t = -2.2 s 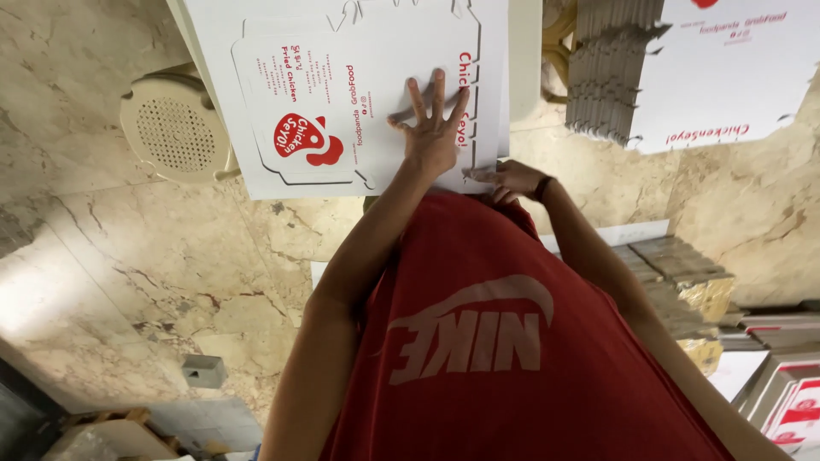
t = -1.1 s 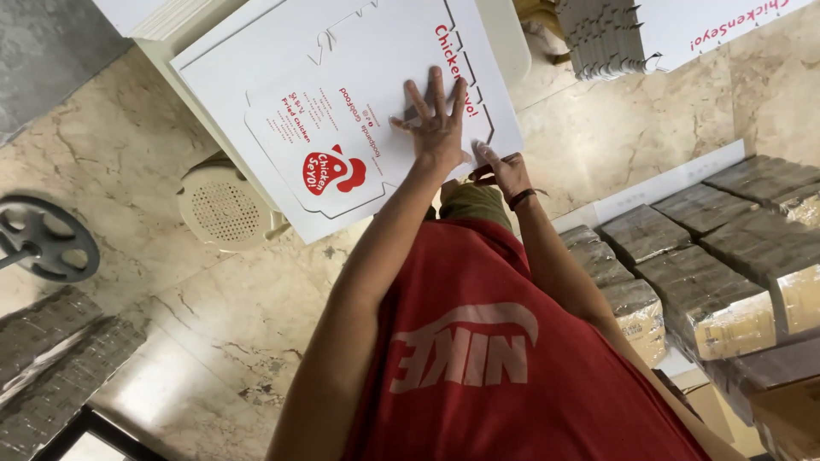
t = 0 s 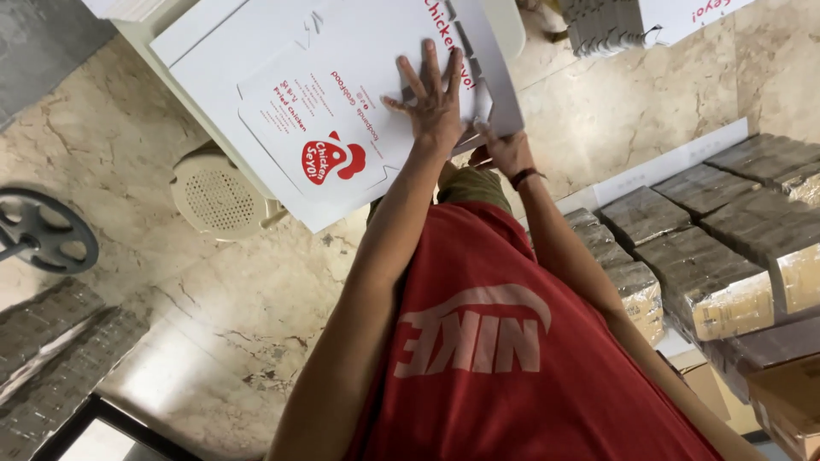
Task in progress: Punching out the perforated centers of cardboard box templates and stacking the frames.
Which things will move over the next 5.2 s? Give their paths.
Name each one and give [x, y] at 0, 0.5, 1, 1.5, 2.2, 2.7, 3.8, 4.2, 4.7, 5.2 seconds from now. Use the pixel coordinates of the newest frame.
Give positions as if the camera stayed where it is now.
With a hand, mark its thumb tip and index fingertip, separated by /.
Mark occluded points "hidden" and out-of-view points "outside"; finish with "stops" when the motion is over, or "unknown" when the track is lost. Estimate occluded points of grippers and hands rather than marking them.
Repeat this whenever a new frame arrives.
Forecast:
white cardboard outer frame: [340, 77] [341, 78] [345, 91] [349, 85] [349, 87] [340, 78] [344, 83] outside outside outside
printed ChickenSeyo box blank: [352, 85] [355, 86] [357, 93] [363, 87] [363, 87] [369, 94] stops
left hand: [462, 124]/[456, 51] [437, 149]/[422, 85] [415, 148]/[425, 82] [400, 167]/[383, 100] [381, 157]/[385, 98] [296, 201]/[248, 192] [286, 203]/[244, 207] [153, 75]/[94, 86] outside outside
right hand: [473, 125]/[476, 132] [450, 142]/[450, 158] [447, 148]/[459, 169] [434, 153]/[427, 158] [406, 166]/[412, 189] [492, 45]/[513, 27] [475, 30]/outside outside outside outside

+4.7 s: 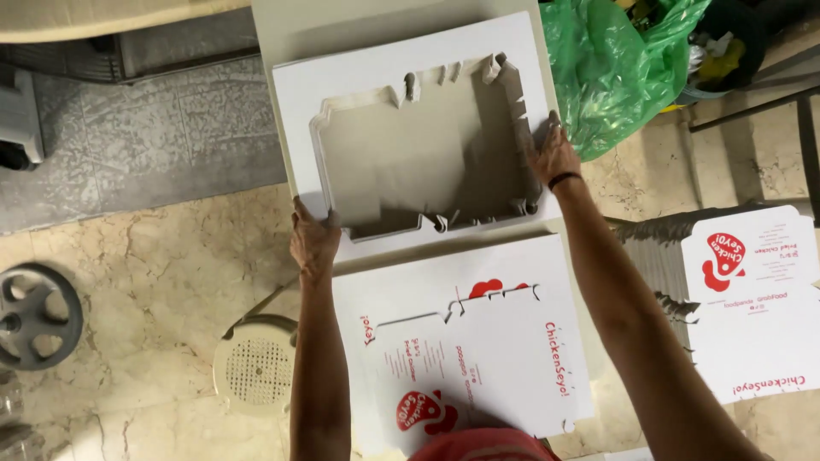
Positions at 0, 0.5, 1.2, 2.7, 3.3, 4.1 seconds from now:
printed ChickenSeyo box blank: [471, 369] [471, 369] [469, 365] [736, 303] [733, 303] [745, 310]
perforated ChickenSeyo cardboard sheet: [446, 279] [446, 279] [446, 279] [446, 279] [446, 279] [471, 328]
left hand: [332, 214]/[297, 201] [365, 268]/[365, 235] [391, 389]/[344, 362] [719, 244]/[711, 205] [703, 236]/[687, 205] [377, 344]/[341, 323]
right hand: [526, 138]/[552, 115] [501, 234]/[507, 217] [560, 364]/[570, 337] [775, 381]/[778, 393] [779, 358]/[806, 371] [584, 400]/[582, 391]

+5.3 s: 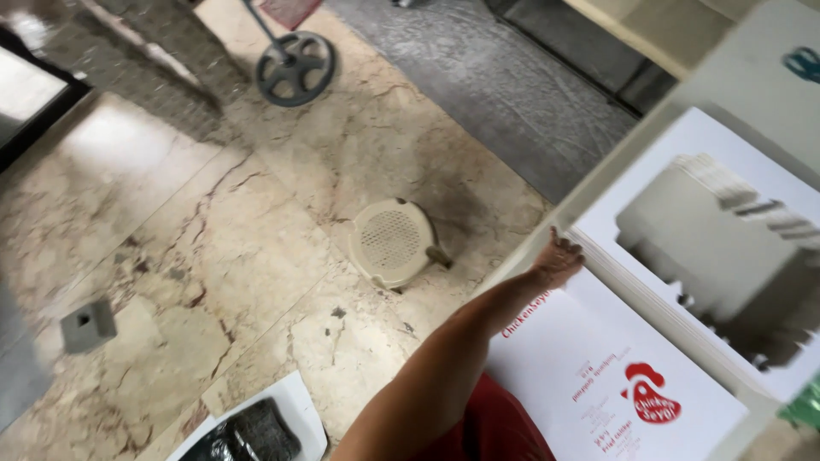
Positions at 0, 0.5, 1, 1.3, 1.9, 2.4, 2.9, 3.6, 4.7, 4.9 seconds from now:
perforated ChickenSeyo cardboard sheet: [602, 378] [575, 375] [575, 358] [611, 400] [576, 378] [571, 383] [578, 383] [583, 384] [581, 378] [569, 375]
left hand: [575, 274]/[579, 260] [555, 273]/[566, 260] [655, 335]/[667, 335] [680, 347]/[690, 350] [447, 340]/[445, 313] [601, 451]/[618, 407] [616, 449]/[647, 413] [610, 438]/[658, 416] [591, 416]/[626, 376] [547, 423]/[592, 411]

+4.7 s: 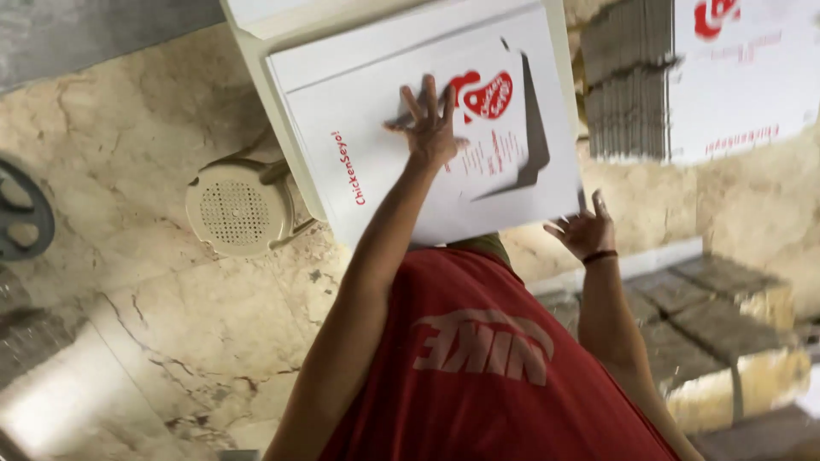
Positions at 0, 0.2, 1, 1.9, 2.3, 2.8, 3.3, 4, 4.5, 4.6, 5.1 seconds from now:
perforated ChickenSeyo cardboard sheet: [436, 131] [430, 139] [428, 135] [442, 142] [443, 148] [440, 157] [441, 159] [460, 167] [421, 143] [418, 158] [416, 170]
left hand: [468, 147]/[451, 87] [452, 193]/[465, 143] [445, 196]/[468, 145] [435, 211]/[463, 159] [423, 195]/[461, 166] [389, 222]/[422, 203] [384, 209]/[417, 198] [381, 136]/[371, 126] [394, 251]/[390, 250] [428, 252]/[424, 251] [319, 265]/[307, 264]
right hand: [592, 189]/[571, 202] [528, 215]/[521, 202] [487, 229]/[475, 218] [470, 231]/[453, 216] [469, 222]/[463, 219] [427, 232]/[438, 227] [427, 236]/[432, 230] [452, 239]/[463, 243] [530, 143]/[545, 119] [559, 132]/[586, 94] [524, 253]/[532, 244]

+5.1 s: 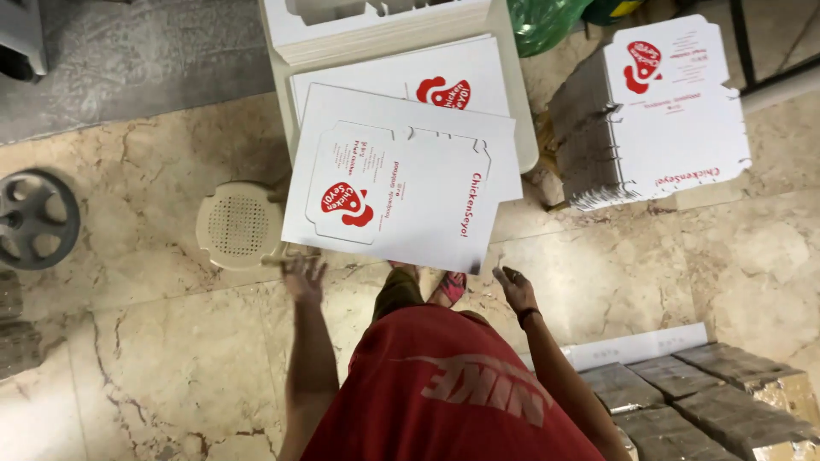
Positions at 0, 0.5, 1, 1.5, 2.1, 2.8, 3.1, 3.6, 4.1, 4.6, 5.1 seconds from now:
perforated ChickenSeyo cardboard sheet: [397, 179] [403, 167] [397, 152] [401, 161] [400, 156] [400, 154] [400, 154] [400, 147] [397, 152] [399, 145] [403, 155]
left hand: [295, 249]/[285, 254] [308, 240]/[296, 225] [451, 176]/[443, 144] [489, 162]/[486, 127] [487, 156]/[486, 125] [490, 165]/[484, 125] [494, 163]/[488, 129] [498, 165]/[487, 127] [498, 191]/[485, 132] [486, 183]/[485, 144] [436, 191]/[467, 159]
right hand: [491, 262]/[503, 262] [497, 170]/[503, 169] [504, 137]/[506, 134] [507, 128]/[518, 134] [500, 123]/[514, 135] [493, 143]/[513, 148] [494, 143]/[517, 145] [499, 134]/[510, 151] [510, 195]/[513, 212] [517, 189]/[510, 201] [465, 194]/[459, 221]

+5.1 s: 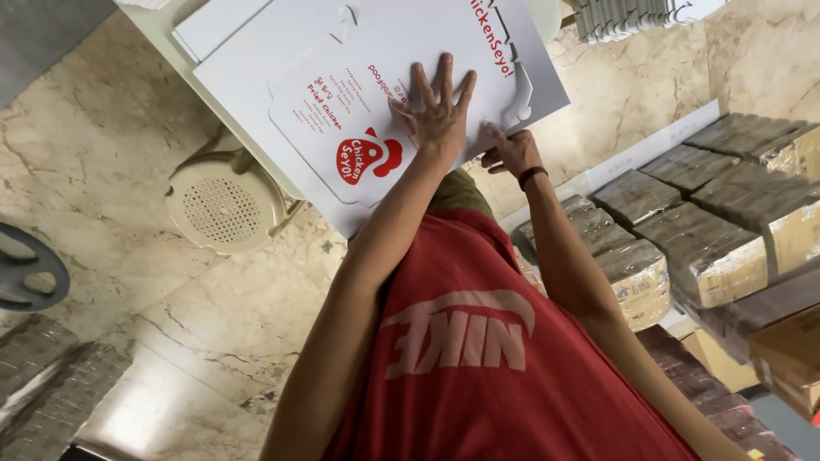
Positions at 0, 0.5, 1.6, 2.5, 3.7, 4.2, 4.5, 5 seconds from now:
perforated ChickenSeyo cardboard sheet: [382, 83] [388, 78] [390, 84] [395, 83] [390, 63] [399, 81] [392, 79] [387, 81]
left hand: [446, 128]/[473, 72] [451, 133]/[472, 69] [435, 123]/[473, 66] [430, 154]/[428, 87] [347, 194]/[304, 207] [345, 184]/[319, 200] [334, 169]/[307, 177] [315, 179]/[276, 178]
right hand: [485, 123]/[483, 153] [488, 123]/[483, 158] [484, 132]/[483, 168] [446, 151]/[443, 171] [513, 82]/[541, 49] [523, 60]/[549, 43] [509, 26]/outside [507, 26]/outside

